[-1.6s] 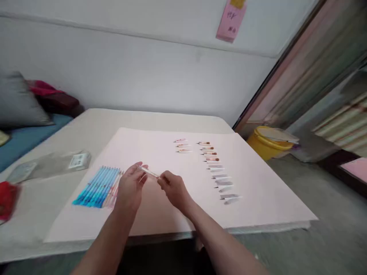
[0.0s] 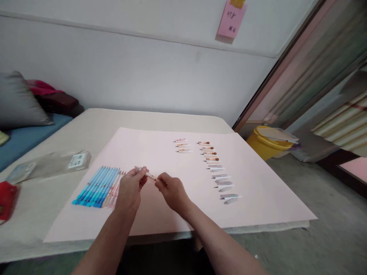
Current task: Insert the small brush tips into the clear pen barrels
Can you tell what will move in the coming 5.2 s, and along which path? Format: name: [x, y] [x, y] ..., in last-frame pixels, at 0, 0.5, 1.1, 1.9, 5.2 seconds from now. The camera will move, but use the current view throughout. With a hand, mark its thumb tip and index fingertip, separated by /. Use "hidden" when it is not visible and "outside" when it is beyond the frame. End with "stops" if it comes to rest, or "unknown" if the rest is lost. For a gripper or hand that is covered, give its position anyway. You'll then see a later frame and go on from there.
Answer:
pink pen with white grip: [149, 175] [152, 176] [152, 176] [150, 171] [126, 190]
left hand: [147, 168]/[146, 170] [147, 166]/[148, 167] [147, 168]/[148, 169] [142, 168]/[143, 169] [161, 185]/[165, 189]
right hand: [158, 183]/[160, 186] [158, 181]/[159, 185] [157, 181]/[159, 185] [165, 174]/[157, 171] [127, 195]/[122, 193]

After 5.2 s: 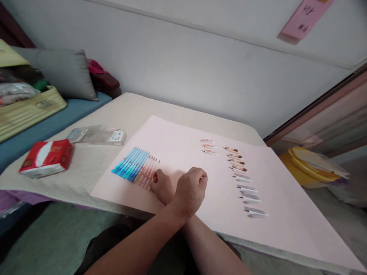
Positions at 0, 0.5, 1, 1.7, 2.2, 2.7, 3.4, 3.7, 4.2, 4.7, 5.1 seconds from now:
pink patterned pen barrel: [210, 150] [210, 150] [210, 150] hidden hidden hidden [201, 180] [199, 179] [202, 175] stops
thin pen refill: [211, 154] [211, 154] [211, 154] hidden hidden hidden [193, 182] [192, 182] [193, 183] [189, 180] [190, 177]
left hand: [203, 177]/[209, 183] [199, 173]/[204, 176] [204, 175]/[205, 178] unknown

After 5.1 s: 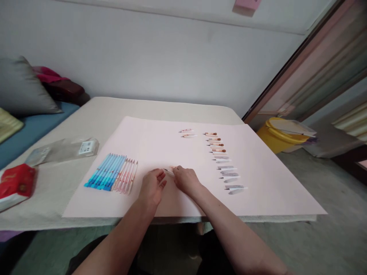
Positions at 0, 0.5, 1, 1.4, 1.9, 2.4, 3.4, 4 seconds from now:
left hand: [162, 170]/[160, 169] [164, 171]/[163, 169] [164, 167]/[162, 166] [156, 162]/[154, 161] [151, 159]/[149, 159] [149, 158]/[149, 159] [163, 160]/[164, 161] [158, 159]/[158, 161]
right hand: [177, 176]/[174, 171] [177, 175]/[176, 172] [184, 169]/[185, 171] [183, 176]/[180, 176] [177, 175]/[176, 175] [179, 174]/[178, 175] [174, 170]/[170, 172] [183, 162]/[182, 165]

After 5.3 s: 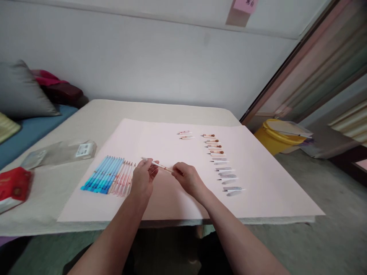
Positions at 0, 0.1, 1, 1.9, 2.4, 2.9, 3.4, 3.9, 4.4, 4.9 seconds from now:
right hand: [175, 173]/[176, 175] [175, 173]/[176, 175] [171, 172]/[171, 174] [170, 173]/[167, 174] [170, 169]/[168, 173] [169, 173]/[168, 175] [166, 172]/[167, 181] [167, 172]/[167, 180] [165, 178]/[166, 173] [167, 172]/[165, 177]

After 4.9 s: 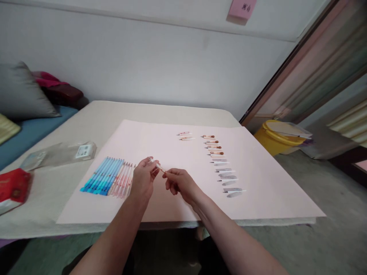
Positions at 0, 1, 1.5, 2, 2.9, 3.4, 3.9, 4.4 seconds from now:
pink patterned pen barrel: [163, 172] [166, 176] [166, 172] [165, 179] [166, 182] [162, 173] [165, 179] [162, 179]
left hand: [157, 161]/[154, 158] [158, 162]/[154, 158] [151, 157]/[153, 157] [150, 157]/[152, 157] [150, 157]/[151, 158] [155, 159]/[158, 162] [158, 161]/[160, 164] [157, 161]/[156, 160]
right hand: [167, 173]/[165, 179] [166, 174]/[163, 180] [166, 174]/[167, 179] [165, 175]/[162, 181] [164, 177]/[161, 183] [164, 175]/[164, 181] [166, 174]/[162, 180] [161, 179]/[160, 181]

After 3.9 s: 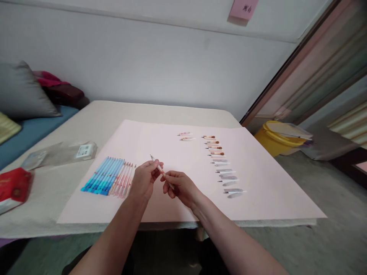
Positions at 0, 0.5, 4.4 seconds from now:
pink patterned pen barrel: [166, 179] [164, 180] [132, 183]
left hand: [159, 161]/[161, 164] [158, 161]/[157, 161] [170, 171]/[175, 169]

